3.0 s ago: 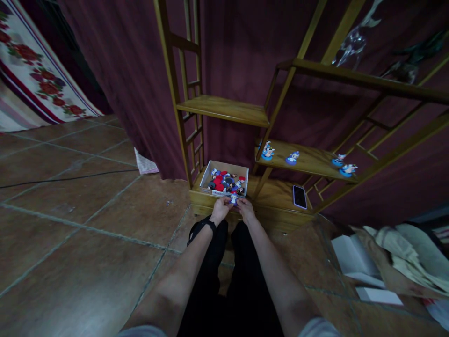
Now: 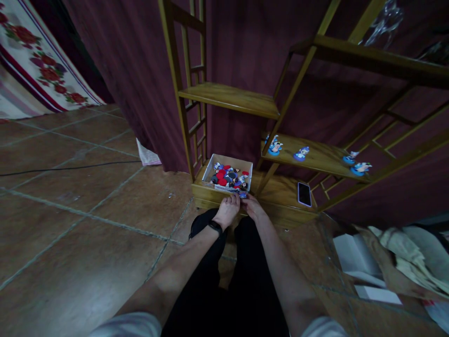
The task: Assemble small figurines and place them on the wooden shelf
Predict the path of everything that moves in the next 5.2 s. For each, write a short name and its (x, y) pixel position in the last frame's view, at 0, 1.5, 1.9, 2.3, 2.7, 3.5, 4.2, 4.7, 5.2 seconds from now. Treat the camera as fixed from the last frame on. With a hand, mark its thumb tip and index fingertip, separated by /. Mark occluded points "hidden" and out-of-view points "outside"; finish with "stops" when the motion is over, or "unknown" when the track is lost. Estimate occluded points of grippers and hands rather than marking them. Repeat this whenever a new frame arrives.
right hand: (241, 201)/(241, 194) (239, 196)/(239, 196) (238, 197)/(238, 197) (236, 198)/(237, 199) (236, 199)/(236, 201) (237, 201)/(234, 203) (236, 200)/(236, 202) (237, 200)/(237, 200) (237, 199)/(238, 197)

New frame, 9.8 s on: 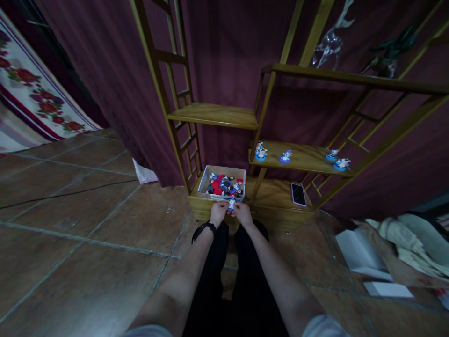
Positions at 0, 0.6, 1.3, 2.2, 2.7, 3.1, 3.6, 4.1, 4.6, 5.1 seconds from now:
right hand: (233, 207)/(231, 209) (233, 209)/(230, 211) (233, 210)/(231, 212) (235, 205)/(234, 207) (236, 203)/(237, 203) stops

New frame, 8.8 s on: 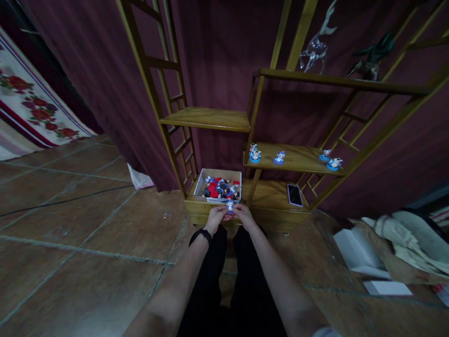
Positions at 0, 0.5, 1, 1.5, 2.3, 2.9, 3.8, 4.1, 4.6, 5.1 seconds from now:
left hand: (231, 210)/(231, 209) (232, 210)/(232, 211) (231, 211)/(232, 211) (231, 211)/(231, 212) (232, 215)/(233, 214) (228, 215)/(228, 212) (226, 217)/(226, 216) (227, 217)/(226, 216) (227, 216)/(228, 208) (226, 220)/(229, 208)

